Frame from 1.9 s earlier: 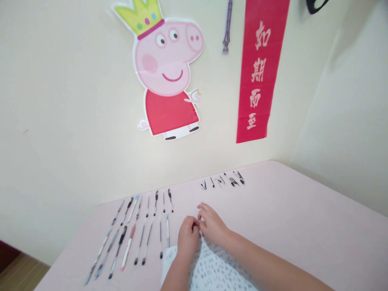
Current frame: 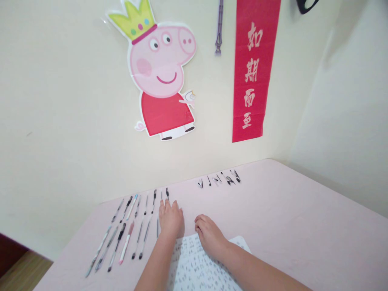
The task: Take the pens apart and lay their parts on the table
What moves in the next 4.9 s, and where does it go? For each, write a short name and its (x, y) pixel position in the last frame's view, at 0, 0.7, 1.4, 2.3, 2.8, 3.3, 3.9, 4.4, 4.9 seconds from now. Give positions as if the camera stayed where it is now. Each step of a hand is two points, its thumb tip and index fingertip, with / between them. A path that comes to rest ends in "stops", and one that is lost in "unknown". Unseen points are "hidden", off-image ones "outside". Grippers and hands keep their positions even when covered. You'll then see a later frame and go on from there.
clear pen with black grip: (167, 196) (178, 198) (191, 202) (200, 214) (196, 218) stops
left hand: (179, 209)/(177, 203) (179, 209)/(181, 211) (184, 214)/(187, 213) (194, 225)/(197, 215) (195, 222)/(197, 221) stops
right hand: (201, 230)/(195, 233) (201, 233)/(193, 231) (204, 221)/(197, 214) (208, 205)/(206, 209) (198, 218)/(194, 214) (197, 218)/(197, 217) stops

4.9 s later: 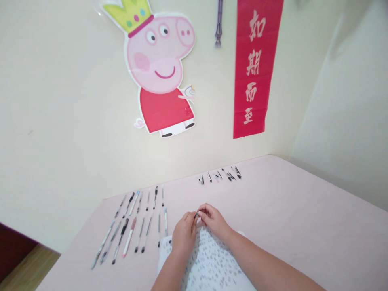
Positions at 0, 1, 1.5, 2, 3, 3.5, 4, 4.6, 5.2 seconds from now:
pen cap with black clip: hidden (202, 206) (202, 213) stops
right hand: (198, 213)/(198, 214) (206, 209)/(204, 206) (208, 214)/(204, 212) (209, 214)/(205, 213) (200, 211)/(201, 212) stops

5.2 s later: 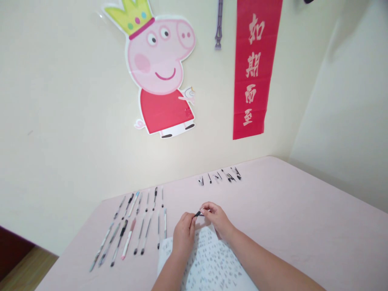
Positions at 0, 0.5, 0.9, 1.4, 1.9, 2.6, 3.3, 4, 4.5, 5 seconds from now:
black ink refill: hidden hidden hidden hidden hidden hidden hidden (200, 209) (201, 211) (210, 201)
left hand: (195, 218)/(199, 220) (195, 218)/(199, 221) (195, 218)/(198, 221) (194, 218)/(198, 220) (194, 218)/(196, 219) (190, 218)/(192, 216) (190, 219)/(192, 216) (194, 219)/(196, 217) stops
right hand: (201, 211)/(201, 212) (200, 211)/(202, 212) (201, 211)/(202, 211) (203, 208)/(203, 206) (208, 208)/(205, 204) (204, 217)/(201, 218) (209, 210)/(206, 211) (201, 211)/(200, 210) (201, 210)/(201, 212) (215, 194)/(216, 197)

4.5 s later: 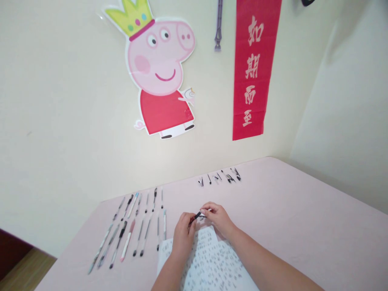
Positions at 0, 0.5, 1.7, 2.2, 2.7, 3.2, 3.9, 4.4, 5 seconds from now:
clear pen with black grip: (195, 217) (194, 217) (202, 224) (204, 224) (200, 222) (197, 221) (191, 219) (187, 200) (188, 184)
black ink refill: (201, 212) (209, 202) (204, 211) (204, 211) (201, 212) (201, 213) hidden hidden hidden
right hand: (201, 211)/(201, 213) (215, 195)/(216, 199) (214, 211)/(212, 213) (213, 211)/(210, 212) (205, 223)/(199, 215) (205, 220)/(197, 213) (200, 221)/(191, 217) (192, 203)/(187, 198) (189, 186)/(188, 183)

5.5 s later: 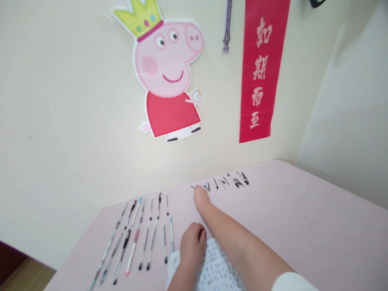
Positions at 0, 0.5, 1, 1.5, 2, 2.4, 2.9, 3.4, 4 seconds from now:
white and light blue pen: (172, 234) (172, 234) (172, 234) (172, 234) (172, 234) (172, 234) (172, 234) (172, 234) (172, 221)
left hand: (202, 232)/(205, 235) (204, 233)/(206, 215) (202, 234)/(206, 222) (201, 226)/(203, 216) (198, 226)/(197, 221) (198, 228)/(198, 222) (200, 229)/(201, 224) (201, 229)/(204, 227) (172, 232)/(174, 226)
right hand: (197, 190)/(194, 188) (197, 191)/(194, 188) (198, 189)/(197, 188) (198, 190)/(196, 187) (192, 195)/(188, 191) (202, 217)/(196, 211) (211, 237)/(201, 233) stops

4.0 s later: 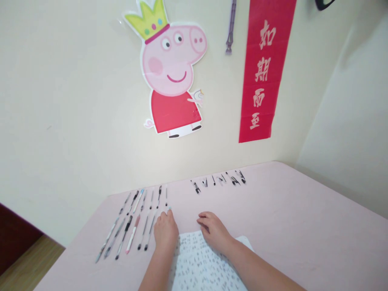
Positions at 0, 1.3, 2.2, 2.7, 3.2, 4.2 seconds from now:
white and light blue pen: (169, 210) (198, 216) (198, 218) (195, 218) (194, 220) (197, 220)
left hand: (168, 219)/(170, 215) (195, 219)/(198, 220) (196, 222)/(199, 222) (195, 221)/(196, 219) (194, 222)/(195, 223) (195, 223)/(197, 223)
right hand: (204, 227)/(195, 223) (202, 215)/(199, 215) (203, 218)/(200, 217) (204, 214)/(202, 213) (209, 213)/(208, 214) (204, 220)/(201, 215)

